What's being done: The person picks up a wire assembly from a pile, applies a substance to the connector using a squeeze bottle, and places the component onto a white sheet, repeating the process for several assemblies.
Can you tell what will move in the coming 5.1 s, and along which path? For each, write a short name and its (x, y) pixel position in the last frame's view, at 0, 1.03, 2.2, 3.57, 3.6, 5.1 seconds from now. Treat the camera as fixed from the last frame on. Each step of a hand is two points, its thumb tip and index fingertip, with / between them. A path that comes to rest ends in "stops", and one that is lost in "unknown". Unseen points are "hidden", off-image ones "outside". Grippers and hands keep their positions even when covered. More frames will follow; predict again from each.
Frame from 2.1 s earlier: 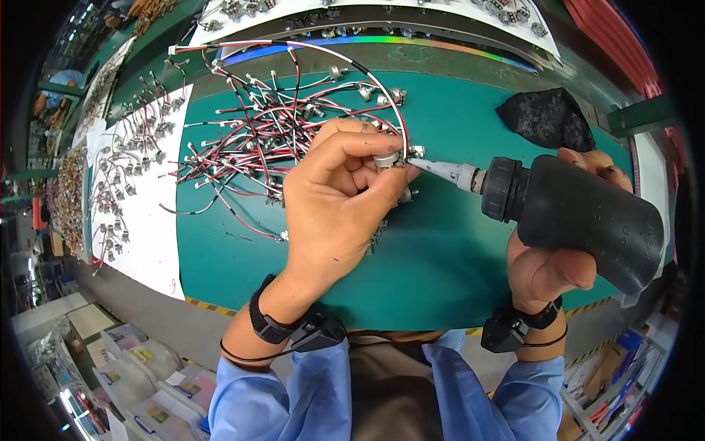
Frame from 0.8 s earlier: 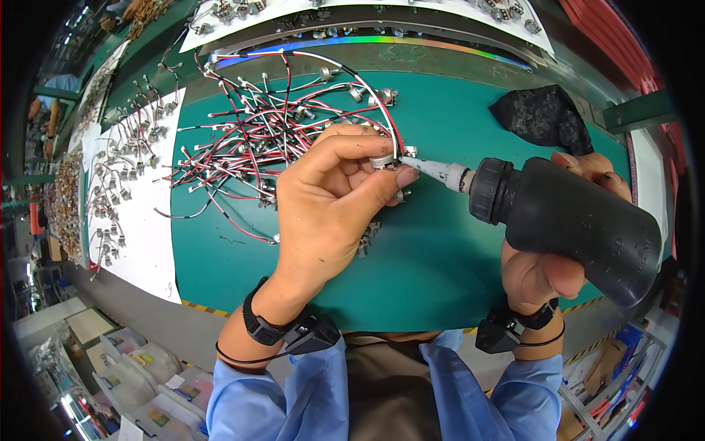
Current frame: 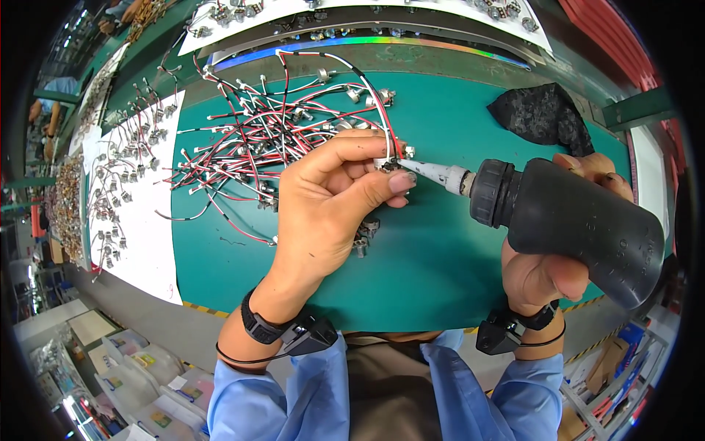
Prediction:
black squeeze bottle: (567, 218) hidden (573, 154) (526, 112) (523, 110) (514, 115)
wire assembly with metal potentiometer: (387, 163) (387, 161) (390, 158) (104, 243) (103, 239) hidden
left hand: (397, 179)/(392, 150) (395, 176)/(390, 146) (393, 172)/(385, 124) (105, 247)/(97, 244) (107, 239)/(99, 236) (209, 256)/(204, 251)

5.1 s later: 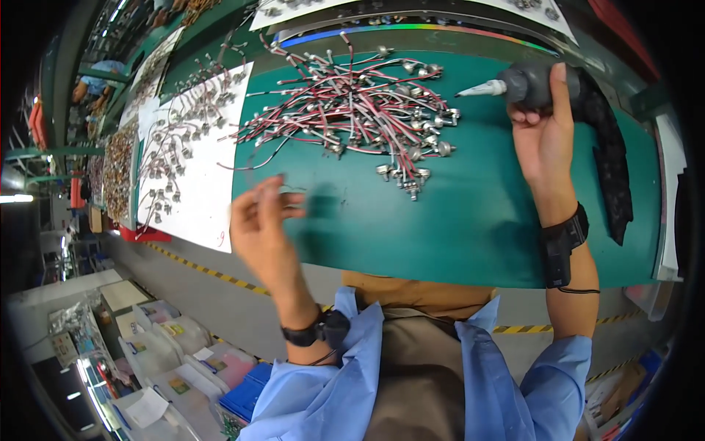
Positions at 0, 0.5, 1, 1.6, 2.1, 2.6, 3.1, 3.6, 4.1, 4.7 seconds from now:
black squeeze bottle: (534, 85) (580, 94) (631, 115) (609, 108) (620, 116) (651, 145) (577, 74) (584, 141) (575, 159) (573, 156)
black cloth rag: (606, 138) (606, 138) (588, 93) (590, 114) (586, 128) (554, 112) stops
wire assembly with metal potentiometer: hidden (400, 71) hidden hidden hidden hidden (373, 98) (415, 113) (424, 124) (426, 126)
left hand: (275, 187)/(269, 185) (397, 76)/(391, 74) (547, 97)/(532, 80) (555, 105)/(554, 101) (557, 107)/(554, 101) (462, 152)/(453, 129) (381, 111)/(377, 95) (412, 122)/(408, 102) (422, 134)/(421, 114) (425, 140)/(426, 116)
right hand: (562, 76)/(541, 78) (612, 90)/(585, 85) (650, 117)/(635, 109) (623, 104)/(607, 108) (639, 118)/(627, 106) (665, 143)/(654, 132) (610, 76)/(579, 50) (625, 241)/(610, 97) (576, 260)/(610, 120) (581, 233)/(604, 108)

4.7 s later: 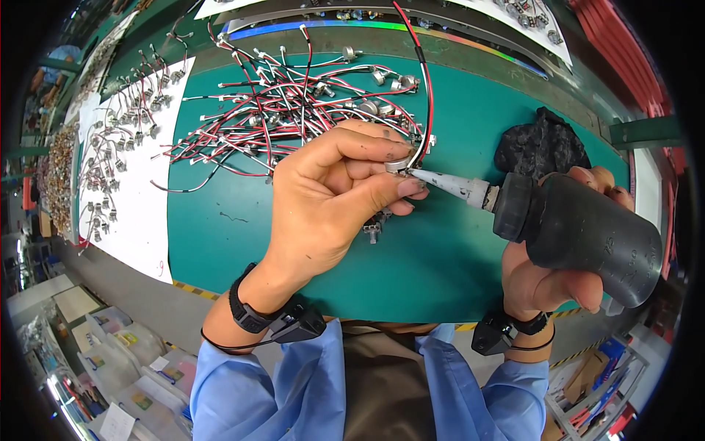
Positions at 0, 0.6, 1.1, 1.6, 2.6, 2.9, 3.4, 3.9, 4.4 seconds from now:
right hand: (568, 321)/(617, 177) (563, 338)/(623, 192) (560, 342)/(626, 203) (554, 345)/(623, 198) (538, 357)/(627, 203) (536, 360)/(627, 203) (547, 352)/(629, 203) (547, 353)/(626, 204) unknown

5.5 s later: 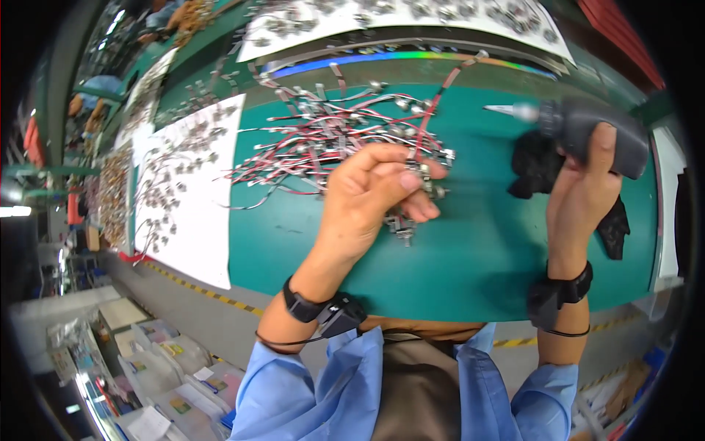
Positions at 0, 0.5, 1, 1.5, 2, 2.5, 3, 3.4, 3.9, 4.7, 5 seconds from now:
black squeeze bottle: (589, 132) (580, 159) (566, 193) (563, 183) (559, 173) (576, 119) (571, 117) (564, 115) (561, 115) (560, 117) (554, 118)
wire assembly with metal potentiometer: (416, 168) (342, 200) (394, 213) (395, 212) (394, 207) (252, 197) (178, 180) (181, 180) (153, 250) hidden hidden
left hand: (410, 176)/(410, 149) (325, 207)/(334, 179) (380, 220)/(391, 196) (383, 219)/(394, 195) (382, 214)/(390, 190) (245, 208)/(244, 185) (181, 187)/(176, 184) (182, 183)/(178, 182) (149, 253)/(146, 255) (179, 247)/(171, 244) (300, 216)/(283, 205)
right hand: (609, 131)/(594, 118) (624, 176)/(589, 125) (613, 242)/(575, 129) unknown

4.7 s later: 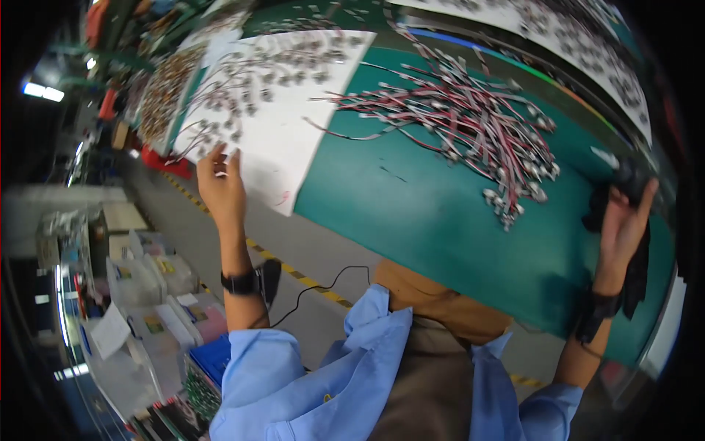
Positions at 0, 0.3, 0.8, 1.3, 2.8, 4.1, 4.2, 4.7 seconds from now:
black squeeze bottle: (632, 179) (631, 177) (629, 178) (628, 178) (639, 206) (637, 213) stops
wire assembly with metal potentiometer: hidden (448, 152) (438, 149) (272, 79) (536, 155) stops
left hand: (238, 156)/(228, 151) (411, 166)/(397, 148) (440, 161)/(424, 149) (293, 80)/(282, 72) (530, 164)/(536, 145) stops
right hand: (652, 184)/(641, 169) (652, 184)/(643, 173) (649, 182)/(639, 174) (649, 180)/(636, 170) (657, 236)/(652, 176) (644, 246)/(656, 184) stops

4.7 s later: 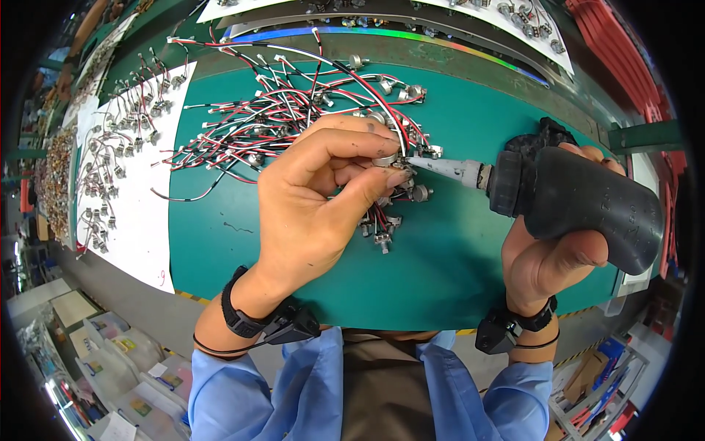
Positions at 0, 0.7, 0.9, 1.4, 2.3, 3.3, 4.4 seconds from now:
black squeeze bottle: (576, 201) (579, 204) (580, 205) (580, 206) (582, 204) (567, 114) (545, 113)
wire assembly with metal potentiometer: (388, 160) (389, 160) (390, 161) (392, 164) (392, 163) (142, 198) hidden
left hand: (379, 175)/(387, 147) (375, 176)/(387, 149) (375, 177)/(386, 150) (375, 175)/(386, 150) (377, 174)/(389, 148) (149, 213)/(137, 191) (268, 246)/(256, 230)
right hand: (592, 266)/(602, 142) (582, 266)/(598, 141) (570, 270)/(594, 144) (547, 300)/(601, 160) (544, 298)/(593, 160) (594, 121)/(574, 106) (580, 112)/(555, 98)

